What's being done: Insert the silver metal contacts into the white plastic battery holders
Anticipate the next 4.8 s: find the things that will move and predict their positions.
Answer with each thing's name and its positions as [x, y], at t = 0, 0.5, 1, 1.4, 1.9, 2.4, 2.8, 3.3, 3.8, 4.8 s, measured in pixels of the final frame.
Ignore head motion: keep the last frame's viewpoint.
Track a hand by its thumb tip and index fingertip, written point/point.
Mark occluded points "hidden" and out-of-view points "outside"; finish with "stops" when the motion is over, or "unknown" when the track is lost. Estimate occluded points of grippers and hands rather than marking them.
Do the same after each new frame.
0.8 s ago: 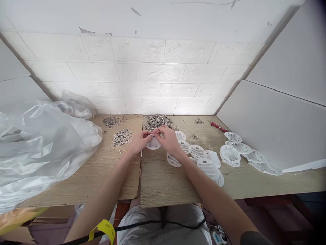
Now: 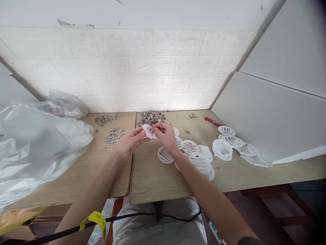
left hand: [146, 130]/[151, 129] [144, 127]/[148, 129] [147, 129]/[150, 130] [149, 131]/[152, 131] [149, 130]/[151, 130] [143, 126]/[150, 129] [141, 123]/[148, 127] stops

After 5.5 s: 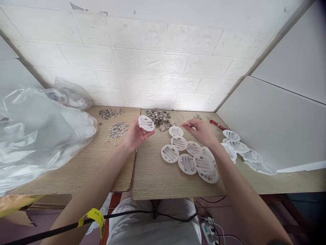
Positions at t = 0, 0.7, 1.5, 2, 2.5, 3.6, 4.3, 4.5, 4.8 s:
round white plastic battery holder: [146, 123] [150, 127] [150, 129] [152, 130] [152, 130] [152, 130] [154, 133] [152, 130] [151, 129]
thin wooden stick: [187, 122] [179, 126] [169, 131] [167, 134] [167, 134] [168, 137] [166, 139] [167, 135] [168, 135]
left hand: [140, 116]/[148, 118] [145, 119]/[153, 122] [147, 119]/[153, 124] [149, 119]/[156, 125] [148, 120]/[155, 125] [149, 119]/[156, 126] [151, 123]/[157, 132] [148, 119]/[156, 127] [146, 117]/[154, 124]
right hand: [184, 125]/[180, 127] [167, 127]/[167, 129] [163, 128]/[161, 130] [162, 130]/[159, 131] [162, 131]/[159, 132] [163, 131]/[160, 133] [162, 133]/[160, 135] [162, 131]/[158, 132] [161, 131]/[158, 132]

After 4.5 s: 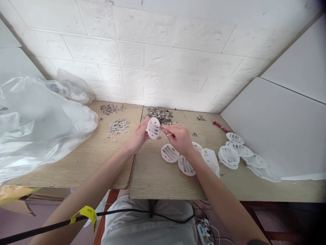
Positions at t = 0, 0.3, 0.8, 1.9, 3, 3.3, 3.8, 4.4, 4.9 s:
round white plastic battery holder: [153, 128] [153, 127] [154, 129] [156, 131] [150, 123] [147, 128] [151, 130] [149, 133] [140, 161]
thin silver metal tool: [162, 129] [162, 128] [163, 129] [162, 131] [157, 142] [156, 145] [161, 144] stops
thin wooden stick: [169, 135] [170, 135] [171, 136] [167, 139] [159, 142] [162, 149] [167, 162] [167, 132] [170, 133]
left hand: [150, 117]/[158, 125] [148, 115]/[156, 122] [150, 116]/[158, 124] [153, 121]/[159, 131] [145, 115]/[151, 118] [144, 118]/[149, 120] [151, 124]/[149, 123] [146, 129]/[148, 129] [143, 155]/[146, 156]
right hand: [164, 130]/[160, 131] [163, 130]/[160, 131] [164, 130]/[161, 132] [163, 132]/[160, 134] [160, 140]/[155, 141] [158, 142]/[154, 144] [171, 157]/[164, 162] [161, 131]/[156, 133] [165, 131]/[160, 132]

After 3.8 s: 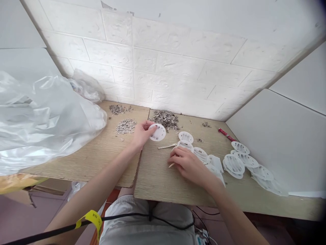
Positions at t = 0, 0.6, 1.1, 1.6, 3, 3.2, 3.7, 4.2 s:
round white plastic battery holder: [157, 132] [155, 135] [146, 162] [148, 168] [159, 138] [162, 136] [155, 142] [154, 143]
thin wooden stick: [172, 165] [174, 136] [176, 137] [174, 136] [172, 142] [171, 140] [178, 135] [175, 136]
left hand: [159, 127]/[156, 126] [153, 131]/[154, 131] [149, 156]/[152, 158] [146, 163]/[150, 163] [165, 137]/[164, 132] [166, 135]/[164, 132] [154, 138]/[152, 140] [152, 139]/[151, 139]
right hand: [176, 160]/[169, 165] [168, 135]/[163, 136] [172, 135]/[167, 135] [170, 136]/[165, 136] [172, 135]/[165, 135] [171, 135]/[164, 134] [175, 131]/[170, 131] [171, 134]/[166, 133]

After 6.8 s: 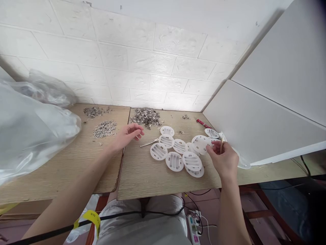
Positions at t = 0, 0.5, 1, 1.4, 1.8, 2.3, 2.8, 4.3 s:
round white plastic battery holder: [201, 144] [155, 138] [167, 128] [158, 139] [203, 134] [217, 147] [227, 141] [226, 141]
thin wooden stick: [222, 144] [174, 133] [183, 131] [171, 133] [221, 130] hidden hidden hidden
left hand: [143, 130]/[144, 131] [154, 151]/[162, 128] [155, 148]/[158, 135] [154, 147]/[158, 128] [152, 134]/[155, 130] [151, 134]/[154, 134] [150, 135]/[153, 135] [194, 154]/[205, 156]
right hand: [208, 146]/[212, 144] [163, 138]/[165, 135] [173, 128]/[175, 132] [162, 135]/[163, 136] [204, 132]/[208, 129] [221, 145]/[224, 145] [230, 138]/[232, 133] unknown

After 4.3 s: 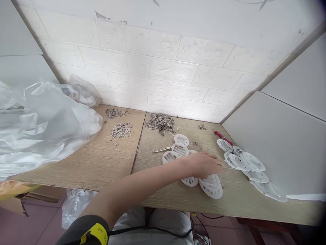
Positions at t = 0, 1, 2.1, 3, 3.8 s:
round white plastic battery holder: [210, 167] [179, 124] [151, 130] [153, 132] [159, 137]
thin wooden stick: hidden hidden [192, 147] [173, 133] [175, 133]
left hand: [211, 170]/[224, 174] [178, 126]/[186, 115] [147, 122]/[155, 124] [156, 130]/[156, 127] [161, 132]/[160, 130]

